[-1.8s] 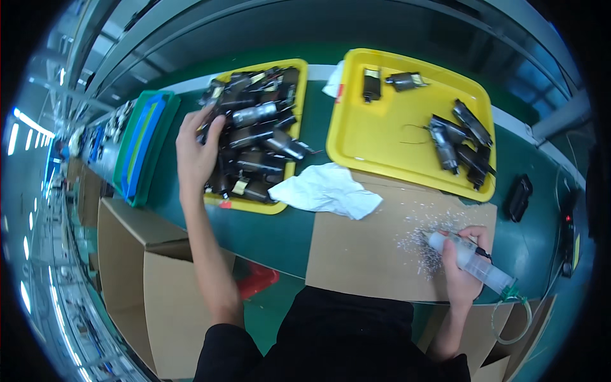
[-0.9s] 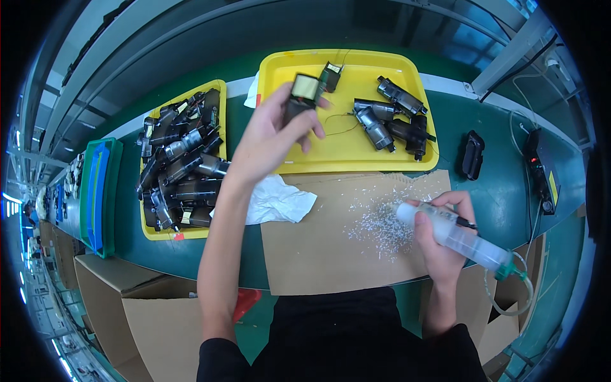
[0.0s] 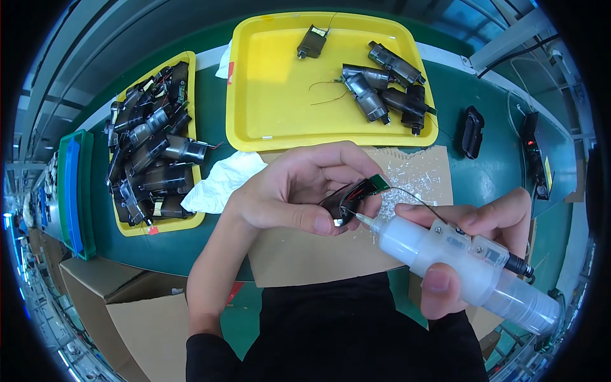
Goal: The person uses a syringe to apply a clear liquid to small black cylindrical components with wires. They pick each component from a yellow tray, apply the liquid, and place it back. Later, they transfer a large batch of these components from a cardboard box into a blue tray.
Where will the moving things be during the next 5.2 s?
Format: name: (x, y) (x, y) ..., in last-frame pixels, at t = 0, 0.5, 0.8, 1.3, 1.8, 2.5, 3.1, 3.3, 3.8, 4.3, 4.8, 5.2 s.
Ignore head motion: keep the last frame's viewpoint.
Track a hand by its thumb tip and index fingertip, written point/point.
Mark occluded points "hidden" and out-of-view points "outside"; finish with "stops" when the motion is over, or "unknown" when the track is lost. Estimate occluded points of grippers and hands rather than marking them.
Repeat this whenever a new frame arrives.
translucent dispensing syringe: (463, 267) (461, 279) (455, 285) (453, 288) (451, 291) (452, 300) (452, 297) (451, 299) (467, 302) (427, 221) (428, 227) (441, 236)
black cylindrical component with wires: (347, 201) (350, 206) (347, 210) (343, 213) (340, 214) (335, 221) (333, 222) (333, 223) (336, 189) (124, 130) hidden hidden
black cylindrical component with wires: (312, 42) (312, 42) (312, 42) (312, 42) (312, 42) (312, 42) (312, 42) (312, 42) (312, 42) (312, 42) (312, 42) (319, 30)
left hand: (331, 239)/(373, 177) (336, 248)/(372, 181) (332, 259)/(371, 187) (329, 262)/(371, 191) (324, 267)/(371, 196) (321, 273)/(372, 207) (319, 273)/(371, 210) (318, 275)/(372, 209) (329, 229)/(372, 162) (136, 131)/(125, 109) (246, 51)/(238, 35) (317, 41)/(310, 27)
right hand: (434, 279)/(467, 211) (421, 288)/(460, 222) (416, 295)/(460, 228) (409, 297)/(459, 232) (401, 302)/(457, 240) (397, 307)/(459, 248) (394, 306)/(460, 251) (394, 307)/(460, 251) (437, 316)/(497, 261) (389, 209)/(409, 193) (385, 213)/(407, 199) (397, 216)/(420, 200)

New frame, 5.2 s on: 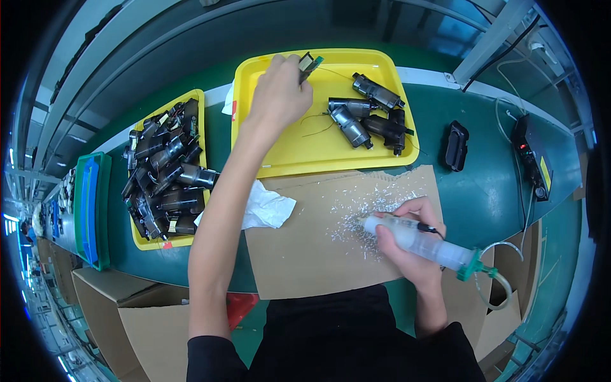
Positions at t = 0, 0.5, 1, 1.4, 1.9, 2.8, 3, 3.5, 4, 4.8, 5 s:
translucent dispensing syringe: (422, 244) (447, 255) (417, 266) (414, 268) (411, 268) (411, 282) (411, 284) (410, 288) (406, 289) (434, 299) (409, 258)
black cylindrical component with wires: (305, 69) (325, 186) (326, 210) (324, 215) (322, 218) (319, 224) (319, 224) (316, 226) (317, 227) (324, 193) (237, 158)
left hand: (304, 80)/(298, 66) (310, 167)/(350, 147) (298, 222)/(351, 187) (306, 237)/(354, 190) (303, 251)/(355, 200) (303, 264)/(355, 216) (301, 261)/(355, 215) (298, 265)/(355, 219) (300, 269)/(354, 222) (312, 225)/(346, 177) (252, 169)/(250, 121)
right hand: (378, 229)/(400, 213) (426, 256)/(458, 215) (387, 267)/(439, 224) (381, 265)/(435, 227) (372, 272)/(429, 227) (364, 288)/(425, 241) (368, 288)/(427, 241) (365, 290)/(428, 245) (364, 297)/(428, 246) (418, 326)/(464, 260) (373, 248)/(404, 229)

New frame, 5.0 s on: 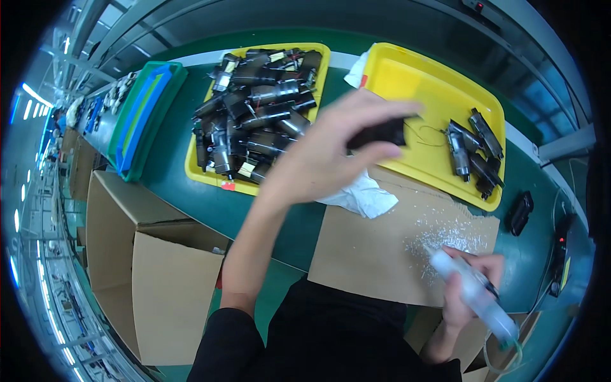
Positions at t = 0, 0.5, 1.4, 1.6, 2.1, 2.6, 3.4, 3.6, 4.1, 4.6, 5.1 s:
translucent dispensing syringe: (473, 291) (460, 278) (485, 295) (487, 295) (495, 294) (518, 298) (507, 298) (506, 300) (501, 306) (500, 308) (499, 311)
black cylindrical component with wires: (380, 134) (255, 75) hidden hidden hidden hidden hidden hidden hidden hidden hidden
black cylindrical component with wires: (458, 154) (458, 154) (430, 84) (459, 140) (431, 145) (453, 200) (457, 222) (457, 224) (457, 228) (454, 230) (447, 231)
left hand: (392, 153)/(413, 108) (276, 77)/(280, 50) (426, 103)/(421, 78) (447, 142)/(454, 119) (435, 133)/(443, 115) (455, 173)/(471, 193) (454, 226)/(467, 214) (455, 231)/(467, 215) (456, 241)/(469, 221) (453, 243)/(469, 223) (448, 256)/(465, 231)
right hand: (452, 271)/(476, 265) (437, 254)/(455, 248) (462, 268)/(483, 262) (467, 268)/(487, 262) (477, 268)/(496, 262) (523, 286)/(528, 269) (490, 285)/(516, 267) (477, 289)/(514, 268) (466, 296)/(512, 272) (467, 300)/(513, 274) (460, 305)/(512, 278)

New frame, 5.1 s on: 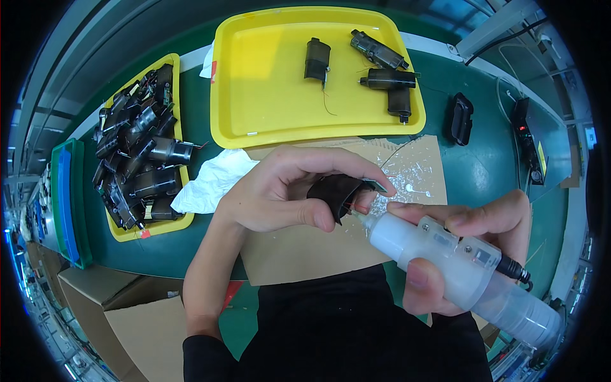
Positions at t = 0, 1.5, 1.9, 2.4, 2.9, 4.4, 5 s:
translucent dispensing syringe: (458, 276) (458, 280) (442, 245) (409, 221) (407, 233) (474, 264) (459, 261)
black cylindrical component with wires: (336, 196) (336, 198) (290, 95) (99, 168) hidden hidden hidden
black cylindrical component with wires: (317, 60) (317, 60) (317, 60) (317, 60) (317, 60) (331, 179) (339, 201)
left hand: (332, 238)/(374, 179) (320, 236)/(371, 182) (295, 107)/(310, 68) (97, 171)/(91, 158) (217, 62)/(216, 43) (303, 190)/(358, 153) (307, 220)/(360, 188)
right hand: (391, 285)/(463, 222) (420, 325)/(471, 237) (408, 230)/(432, 201) (371, 212)/(387, 194) (363, 223)/(382, 200) (460, 253)/(474, 216) (435, 261)/(464, 215)

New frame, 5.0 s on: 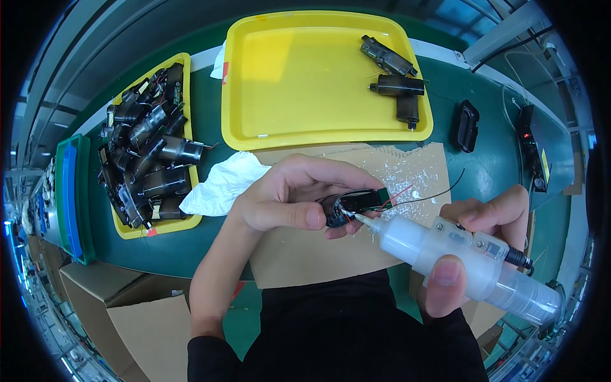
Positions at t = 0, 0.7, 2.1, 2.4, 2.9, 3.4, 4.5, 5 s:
translucent dispensing syringe: (464, 265) (459, 271) (461, 282) (463, 283) (463, 285) (474, 289) (413, 239) (416, 235)
black cylindrical component with wires: (349, 206) (342, 215) (340, 223) (340, 223) (339, 224) (347, 174) hidden hidden
black cylindrical component with wires: (388, 56) (388, 56) (388, 56) (388, 56) (388, 56) (388, 56) (391, 58) (303, 31)
left hand: (320, 225)/(369, 193) (315, 244)/(365, 196) (313, 259)/(366, 214) (314, 261)/(366, 217) (314, 260)/(366, 217) (330, 208)/(361, 151) (372, 63)/(393, 49) (294, 46)/(299, 25)
right hand: (442, 265)/(469, 222) (441, 272)/(471, 225) (433, 286)/(480, 247) (433, 287)/(481, 249) (430, 288)/(484, 253) (456, 284)/(486, 244) (373, 219)/(396, 203) (376, 219)/(398, 203)

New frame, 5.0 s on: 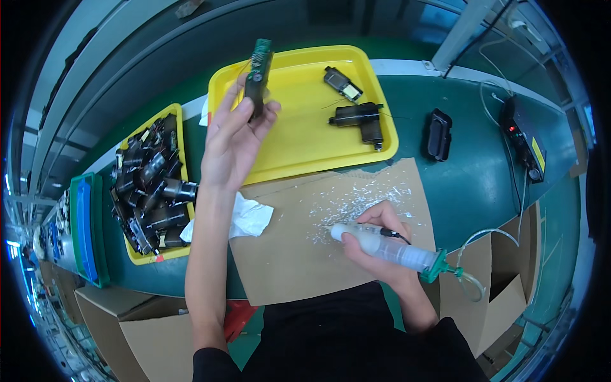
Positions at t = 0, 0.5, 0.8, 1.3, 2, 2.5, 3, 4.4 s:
translucent dispensing syringe: (386, 248) (418, 243) (435, 254) (402, 272) (393, 271) (394, 276) (387, 285) (382, 297)
black cylindrical component with wires: (257, 84) (264, 146) (264, 159) (291, 204) (302, 209) (300, 211) (300, 216) (297, 228)
left hand: (248, 101)/(255, 77) (271, 140)/(279, 111) (246, 135)/(295, 123) (251, 195)/(337, 179) (268, 225)/(327, 192) (276, 231)/(324, 193) (282, 247)/(329, 195) (285, 276)/(322, 219)
right hand: (344, 237)/(365, 221) (373, 227)/(399, 208) (407, 242)/(448, 208) (363, 272)/(426, 227) (346, 268)/(411, 226) (342, 279)/(408, 231) (334, 293)/(399, 241) (336, 319)/(393, 267)

